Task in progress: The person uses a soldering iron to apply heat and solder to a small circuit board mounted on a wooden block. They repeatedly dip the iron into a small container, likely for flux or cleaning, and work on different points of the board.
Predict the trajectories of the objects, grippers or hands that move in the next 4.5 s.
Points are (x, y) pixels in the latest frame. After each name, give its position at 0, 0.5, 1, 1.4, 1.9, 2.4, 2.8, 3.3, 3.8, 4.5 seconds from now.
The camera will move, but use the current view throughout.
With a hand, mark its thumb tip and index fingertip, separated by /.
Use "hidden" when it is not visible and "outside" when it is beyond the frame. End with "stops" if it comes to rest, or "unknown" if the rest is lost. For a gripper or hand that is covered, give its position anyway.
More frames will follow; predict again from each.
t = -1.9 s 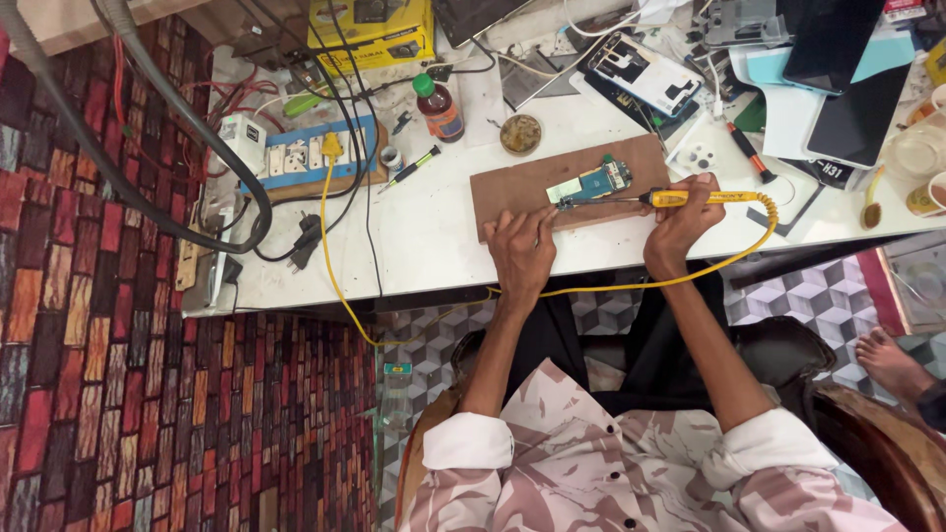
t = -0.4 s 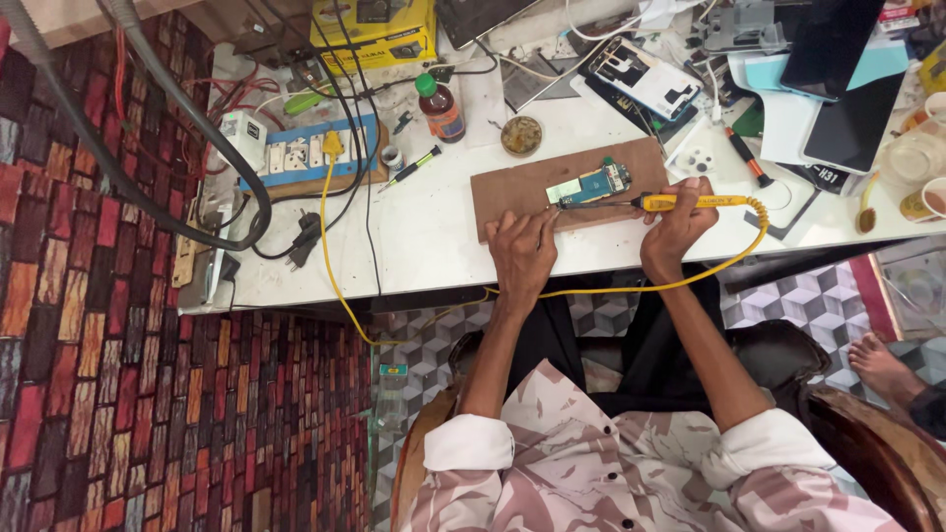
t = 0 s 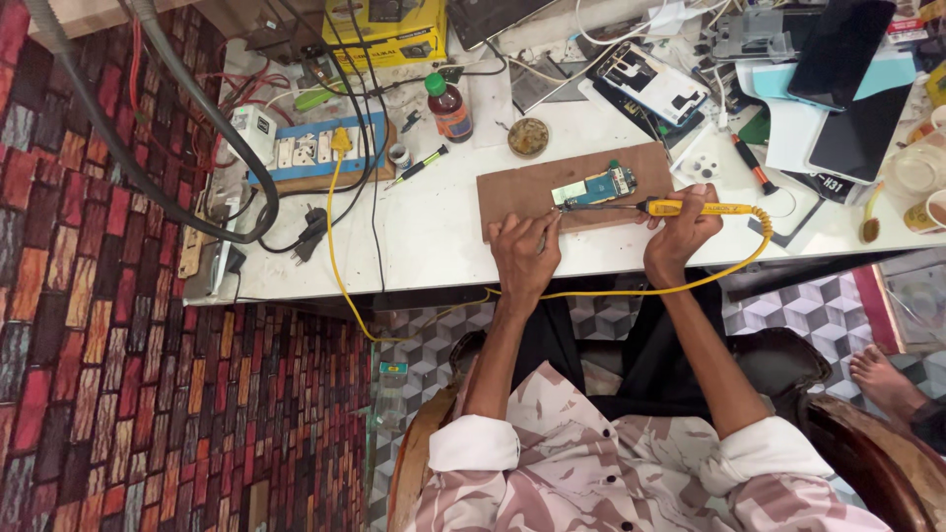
yellow soldering iron: (667, 208) (662, 209) (661, 209) (662, 206) (702, 176) (737, 175) (727, 181) (719, 181) (726, 173) (724, 160)
small blue-green circuit board: (594, 189) (594, 189) (594, 189) (594, 189) (594, 189) (632, 201) (625, 195) (610, 210) (605, 206) (594, 196)
thin metal tweezers: (550, 223) (546, 231) (546, 229) (548, 230) (532, 216) (563, 202) (587, 191) (576, 200) (568, 209) hidden
left hand: (556, 219)/(554, 213) (557, 221)/(556, 215) (557, 221)/(556, 214) (559, 218)/(557, 210) (542, 212)/(541, 203) (625, 213)/(632, 189) (612, 215)/(634, 189) (599, 224)/(603, 208) (583, 232)/(594, 208) (528, 220)/(528, 214)
right hand: (698, 186)/(675, 200) (692, 186)/(670, 203) (685, 187)/(670, 207) (687, 183)/(672, 203) (738, 160)/(713, 175) (779, 172)/(753, 164) (768, 172)/(745, 163) (759, 177)/(740, 173) (770, 165)/(739, 162) (752, 163)/(739, 151)

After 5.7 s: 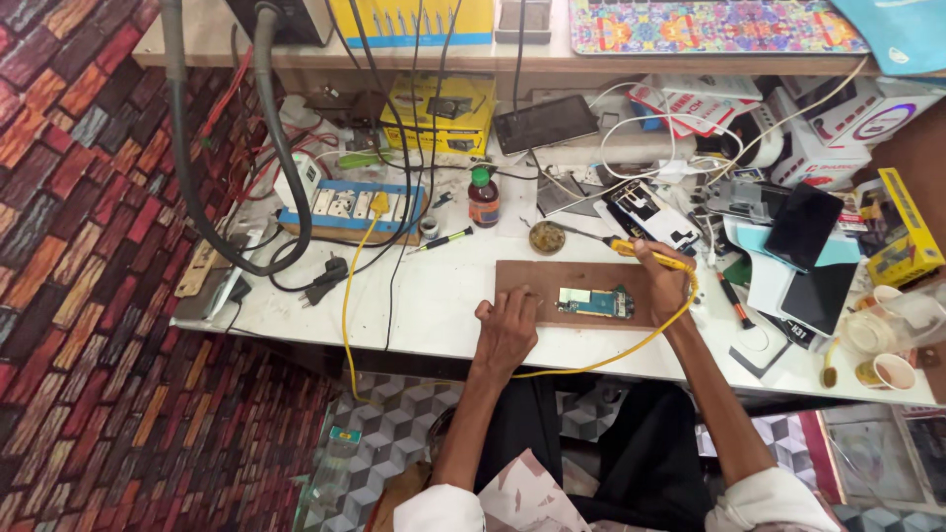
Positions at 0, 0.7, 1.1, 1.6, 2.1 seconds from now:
right hand: (640, 247)/(633, 247) (624, 254)/(621, 252) (616, 258)/(614, 253) stops

